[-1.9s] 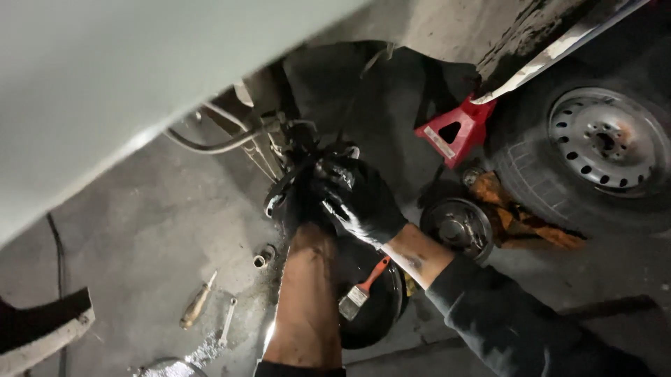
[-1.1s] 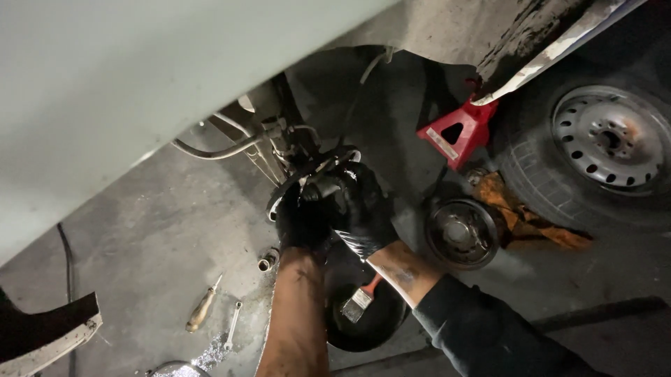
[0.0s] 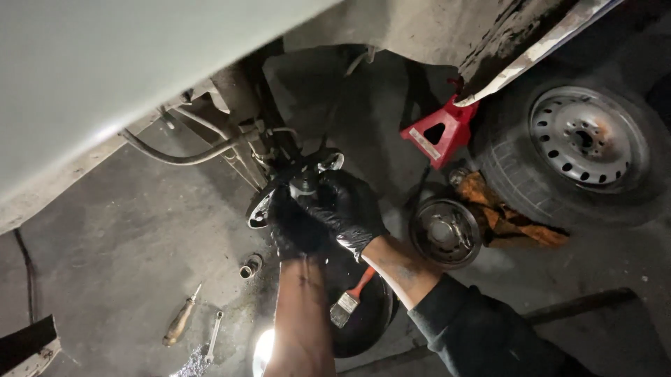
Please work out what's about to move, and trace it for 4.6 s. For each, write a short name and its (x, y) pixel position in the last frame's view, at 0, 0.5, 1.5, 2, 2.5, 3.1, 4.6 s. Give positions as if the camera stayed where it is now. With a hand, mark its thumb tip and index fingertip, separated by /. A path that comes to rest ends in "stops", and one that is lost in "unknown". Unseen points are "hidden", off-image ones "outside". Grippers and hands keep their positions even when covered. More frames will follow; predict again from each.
metal wheel hub with studs: (306, 187) (307, 191) (309, 195) (315, 210) (319, 218) (313, 215) (323, 206)
left hand: (309, 189)/(297, 169) (317, 205)/(289, 193) (297, 195)/(293, 187) (304, 200)/(303, 206) (326, 230)/(303, 199) (321, 220)/(294, 190) (312, 192)/(309, 191)
right hand: (303, 199)/(313, 174) (310, 195)/(309, 178) (314, 198)/(303, 186) (317, 203)/(309, 187) (323, 218)/(321, 201) (324, 213)/(321, 190) (323, 185)/(332, 173)

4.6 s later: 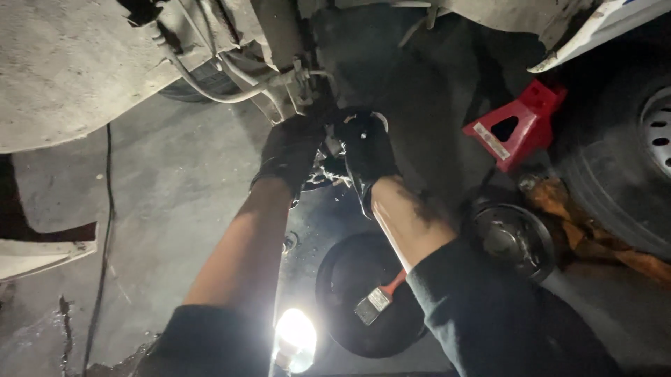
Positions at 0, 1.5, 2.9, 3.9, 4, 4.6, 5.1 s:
metal wheel hub with studs: (337, 149) (341, 148) (332, 138) (344, 128) (342, 133) (349, 135) (339, 134)
left hand: (323, 122)/(322, 126) (328, 133)/(328, 111) (313, 114)/(303, 75) (325, 112)/(326, 107) (330, 106)/(328, 107) (330, 114)/(332, 101) (335, 116)/(334, 108)
right hand: (341, 128)/(354, 116) (344, 133)/(346, 126) (325, 146)/(334, 121) (326, 130)/(341, 106) (351, 113)/(354, 107) (341, 131)/(351, 116) (346, 110)/(333, 121)

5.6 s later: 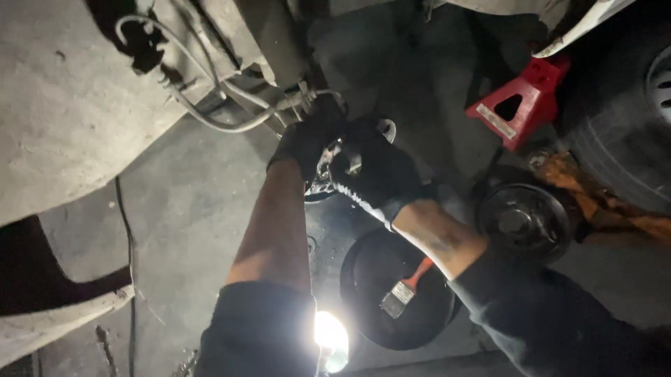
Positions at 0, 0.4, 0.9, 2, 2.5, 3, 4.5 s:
metal wheel hub with studs: (347, 163) (346, 157) (352, 154) (349, 149) (353, 155) (350, 158) (344, 151)
left hand: (333, 129)/(326, 123) (323, 120)/(321, 121) (342, 113)/(331, 120) (325, 170)/(317, 164) (326, 175)/(319, 166) (333, 132)/(324, 123) (315, 129)/(328, 107)
right hand: (339, 147)/(335, 151) (345, 138)/(342, 140) (365, 143)/(361, 133) (361, 133)/(350, 132) (350, 151)/(347, 141) (348, 161)/(350, 141) (363, 132)/(353, 127)

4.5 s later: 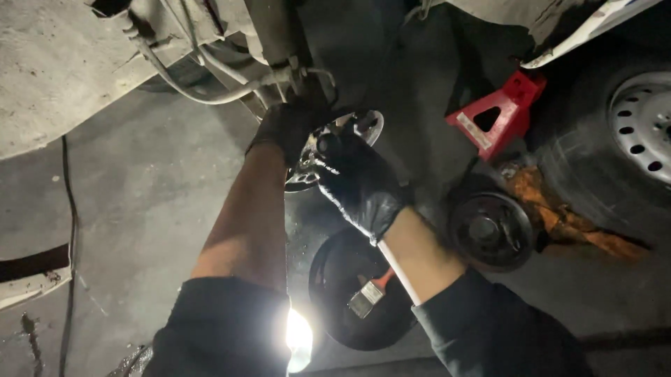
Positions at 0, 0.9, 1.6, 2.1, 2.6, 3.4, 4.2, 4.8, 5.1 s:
left hand: (302, 122)/(317, 100) (303, 116)/(305, 99) (303, 114)/(301, 100) (302, 117)/(304, 100) (303, 111)/(310, 95) (302, 125)/(308, 108) (301, 118)/(316, 98) (301, 119)/(314, 96) (307, 115)/(317, 92)
right hand: (356, 129)/(345, 123) (362, 120)/(345, 124) (331, 133)/(322, 132) (348, 129)/(327, 137) (359, 125)/(339, 128) (341, 131)/(335, 125) (351, 132)/(337, 129) (360, 130)/(348, 120) (343, 140)/(339, 133)

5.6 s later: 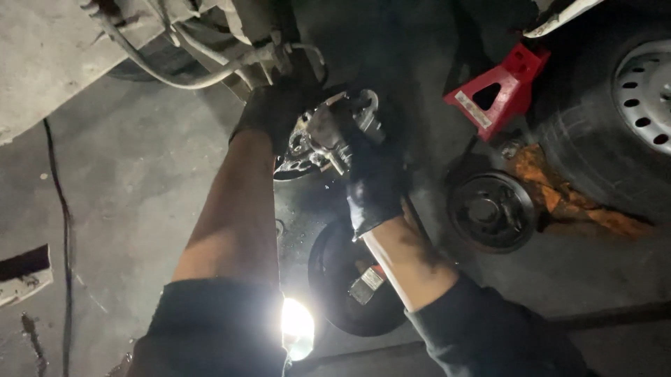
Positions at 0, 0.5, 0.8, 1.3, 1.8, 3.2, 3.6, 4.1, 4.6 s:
left hand: (298, 93)/(302, 78) (298, 99)/(312, 78) (306, 92)/(311, 78) (306, 80)/(296, 64) (301, 93)/(301, 67) (297, 112)/(307, 71) (306, 99)/(310, 63) (307, 102)/(308, 66) (300, 96)/(309, 91)
right hand: (339, 117)/(332, 108) (355, 105)/(352, 95) (332, 123)/(356, 91) (374, 102)/(346, 99) (349, 112)/(356, 93) (361, 105)/(339, 101) (331, 115)/(337, 104) (322, 129)/(333, 106) (334, 119)/(331, 112)

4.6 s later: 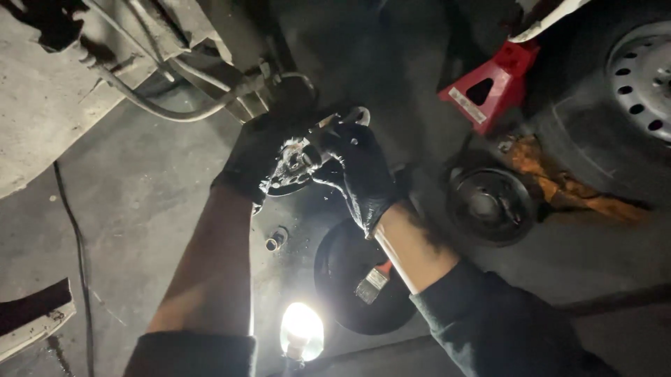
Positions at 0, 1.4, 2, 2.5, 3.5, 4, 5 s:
left hand: (295, 115)/(303, 108) (291, 133)/(302, 135) (308, 163)/(307, 150) (289, 146)/(306, 150) (295, 133)/(305, 141) (309, 158)/(307, 133) (299, 118)/(301, 108)
right hand: (328, 137)/(325, 129) (306, 158)/(307, 137) (299, 164)/(324, 123) (313, 143)/(306, 140) (311, 155)/(319, 126) (315, 165)/(333, 122) (325, 133)/(309, 139)

